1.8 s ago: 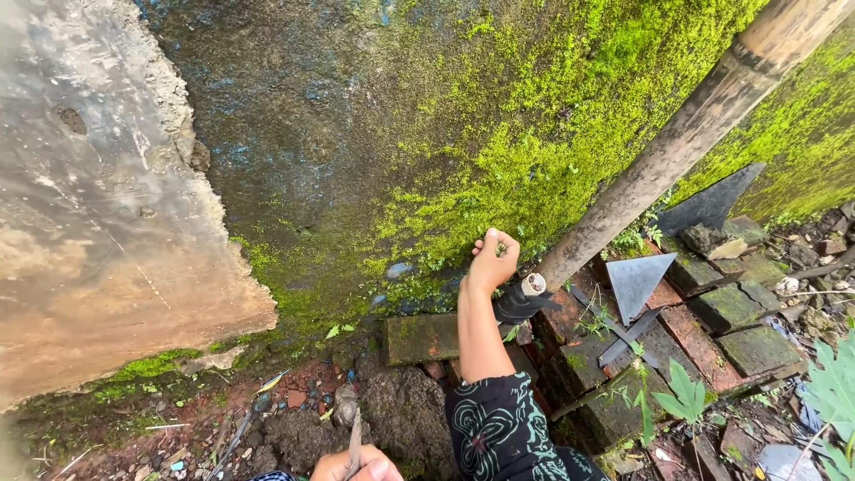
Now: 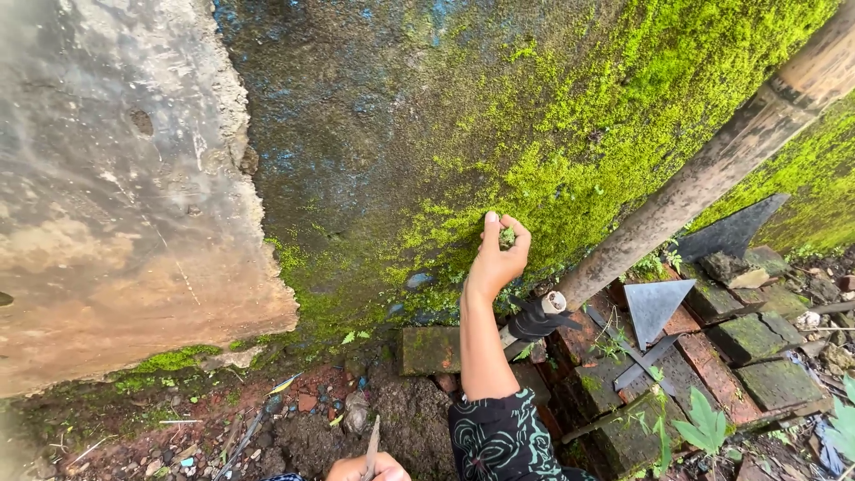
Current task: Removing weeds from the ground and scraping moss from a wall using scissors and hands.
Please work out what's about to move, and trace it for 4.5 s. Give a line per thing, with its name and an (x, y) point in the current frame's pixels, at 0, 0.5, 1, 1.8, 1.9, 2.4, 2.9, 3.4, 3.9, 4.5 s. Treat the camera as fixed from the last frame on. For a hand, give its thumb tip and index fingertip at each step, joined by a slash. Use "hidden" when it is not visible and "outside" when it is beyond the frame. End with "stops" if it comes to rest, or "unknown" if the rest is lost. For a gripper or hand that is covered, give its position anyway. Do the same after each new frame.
small bunch of green weeds: (506, 238) (516, 246) (505, 248) (531, 275) (531, 276) (512, 279) (474, 296) (469, 296) (459, 298) (469, 304)
right hand: (495, 218)/(503, 221) (505, 227)/(505, 227) (492, 230)/(496, 230) (526, 262)/(531, 261) (523, 263)/(526, 260) (511, 260)/(505, 264) (481, 277)/(482, 276) (476, 274)/(476, 274) (463, 275)/(465, 275) (476, 282)/(476, 283)

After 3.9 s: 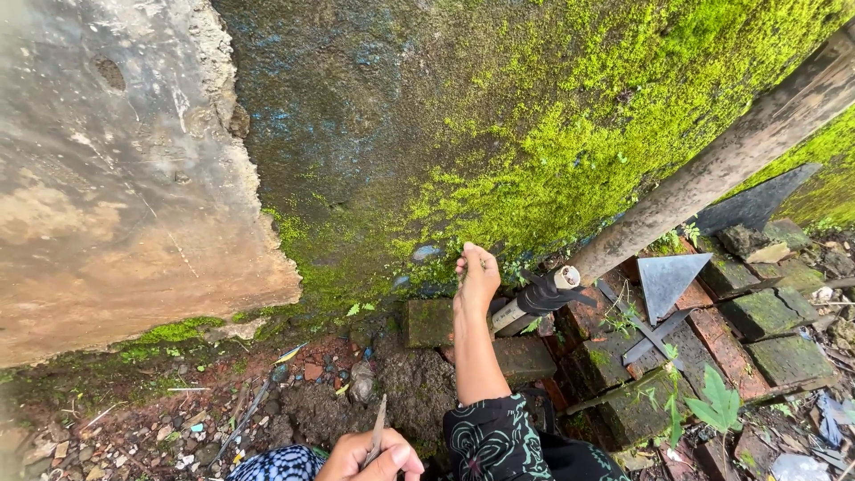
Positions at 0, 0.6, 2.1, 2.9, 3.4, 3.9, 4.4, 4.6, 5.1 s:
small bunch of green weeds: (464, 270) (474, 275) (465, 276) (461, 281) (459, 279) (451, 288) stops
right hand: (468, 246)/(470, 246) (481, 253)/(481, 254) (465, 254)/(467, 253) (459, 262)/(463, 259) (459, 255)/(459, 255) (451, 268)/(451, 264) (441, 267)/(440, 266) stops

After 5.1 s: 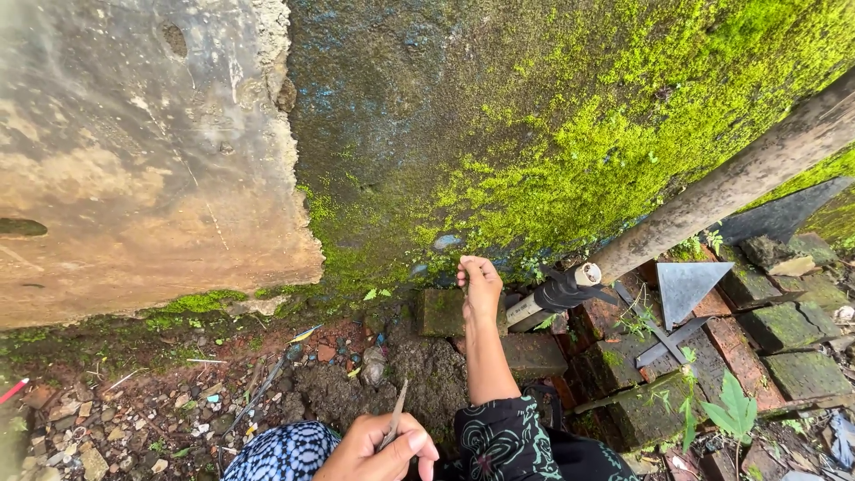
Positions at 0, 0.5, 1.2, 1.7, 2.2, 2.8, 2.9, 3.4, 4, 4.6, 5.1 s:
small bunch of green weeds: (466, 279) (471, 273) (493, 276) (536, 273) (538, 274) (514, 287) (514, 287) (463, 287) (454, 291) (472, 292) (479, 300)
right hand: (462, 259)/(463, 259) (470, 252)/(469, 250) (502, 264)/(499, 262) (531, 264)/(543, 271) (536, 267)/(533, 269) (507, 272)/(512, 275) (508, 269)/(509, 275) (468, 262)/(463, 268) (456, 268)/(455, 271) (474, 271)/(476, 272) (482, 282)/(484, 282)

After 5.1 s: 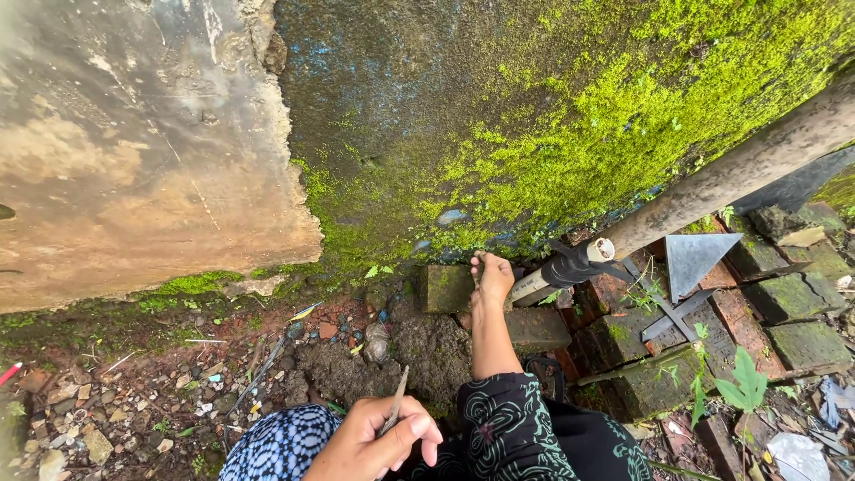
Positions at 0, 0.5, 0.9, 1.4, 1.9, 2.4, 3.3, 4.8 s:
small bunch of green weeds: (480, 271) (476, 267) (476, 264) (482, 266) (483, 247) (483, 227) (523, 236) (647, 155)
right hand: (483, 253)/(485, 252) (477, 248)/(478, 246) (475, 246)/(477, 243) (483, 246)/(488, 245) (483, 230)/(488, 224) (487, 204)/(488, 206) (532, 221)/(535, 219) (649, 131)/(658, 135)

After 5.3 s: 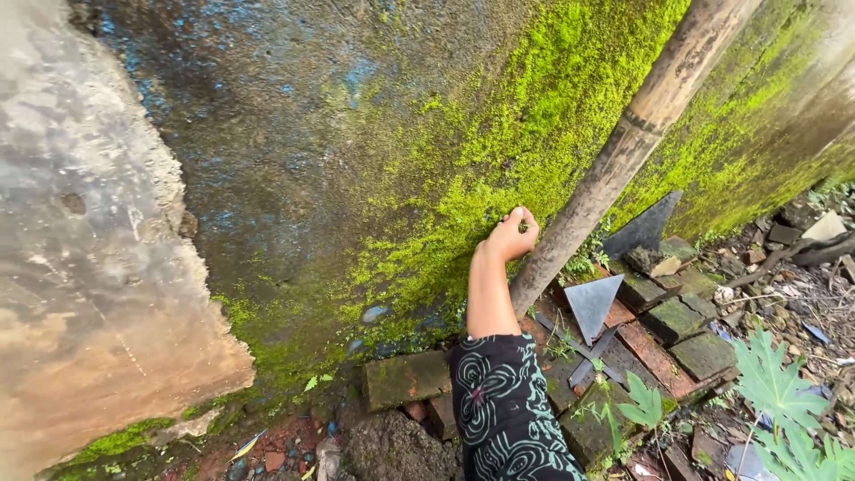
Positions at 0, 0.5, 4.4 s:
small bunch of green weeds: (522, 226) (432, 287) hidden
right hand: (519, 209)/(523, 208) (447, 263)/(451, 258) (419, 377)/(408, 374)

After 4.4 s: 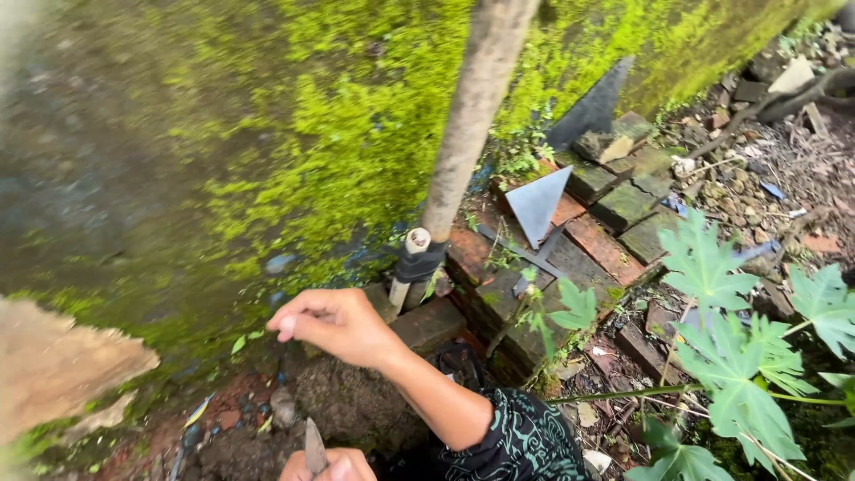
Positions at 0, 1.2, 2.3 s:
right hand: (283, 321)/(273, 320) (470, 149)/(476, 142) (498, 135)/(498, 132)

